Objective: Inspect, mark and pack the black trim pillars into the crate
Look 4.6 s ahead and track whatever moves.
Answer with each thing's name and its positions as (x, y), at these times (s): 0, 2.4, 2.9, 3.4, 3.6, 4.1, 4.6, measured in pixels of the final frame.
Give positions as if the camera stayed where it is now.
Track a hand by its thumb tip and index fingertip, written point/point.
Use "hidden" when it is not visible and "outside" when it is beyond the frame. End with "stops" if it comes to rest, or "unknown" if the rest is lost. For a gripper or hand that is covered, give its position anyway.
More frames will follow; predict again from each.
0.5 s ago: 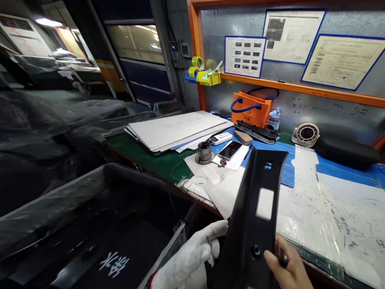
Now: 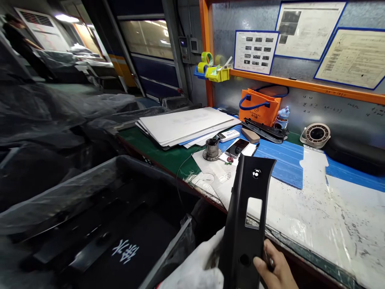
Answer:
black plastic trim pillar: (247, 230) (240, 233) (242, 233) (241, 234) (250, 220) (257, 201) (256, 202)
small metal trimming knife: (269, 261) hidden hidden hidden (277, 245) (282, 221) (281, 226)
left hand: (224, 285)/(245, 225) (226, 199)/(237, 192) (226, 205)/(237, 197) (225, 208)/(236, 193) (223, 217)/(235, 202) (219, 235)/(235, 229) (218, 240)/(234, 234)

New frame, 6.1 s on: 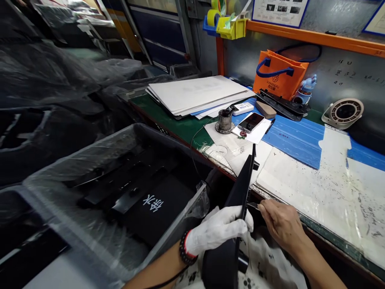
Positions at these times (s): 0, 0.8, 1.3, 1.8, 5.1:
black plastic trim pillar: (232, 225) (226, 199) (235, 206) (237, 207) (207, 191)
small metal trimming knife: (257, 207) (274, 201) (263, 190) (262, 184) hidden
left hand: (252, 226)/(251, 230) (222, 190)/(225, 196) (215, 183)/(211, 201) (218, 188)/(215, 207) (198, 184)/(202, 176)
right hand: (261, 205)/(265, 220) (272, 204)/(266, 199) (267, 195)/(260, 180) (265, 189)/(258, 176) unknown

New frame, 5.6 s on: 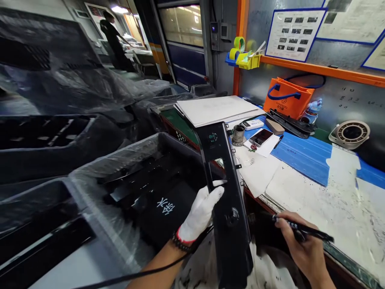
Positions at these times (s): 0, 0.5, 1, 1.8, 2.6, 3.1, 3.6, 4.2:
black plastic trim pillar: (227, 201) (240, 211) (243, 211) (238, 209) (235, 207) (229, 207) (205, 188) (196, 183)
black marker pen: (301, 228) (305, 194) (314, 164) (282, 216) (279, 214) (279, 191) (280, 173) (250, 134)
small metal trimming knife: (300, 236) (308, 200) (316, 169) (270, 222) (266, 219) (268, 198) (270, 181) (246, 138)
left hand: (225, 186)/(229, 184) (236, 202)/(243, 202) (239, 210)/(246, 213) (232, 193)/(244, 192) (228, 194)/(241, 193) (224, 200)/(242, 197) (192, 190)/(200, 184) (180, 196)/(186, 181)
right hand: (282, 219)/(280, 218) (290, 185)/(287, 186) (299, 156)/(296, 156) (254, 208)/(253, 208) (249, 205)/(248, 210) unknown

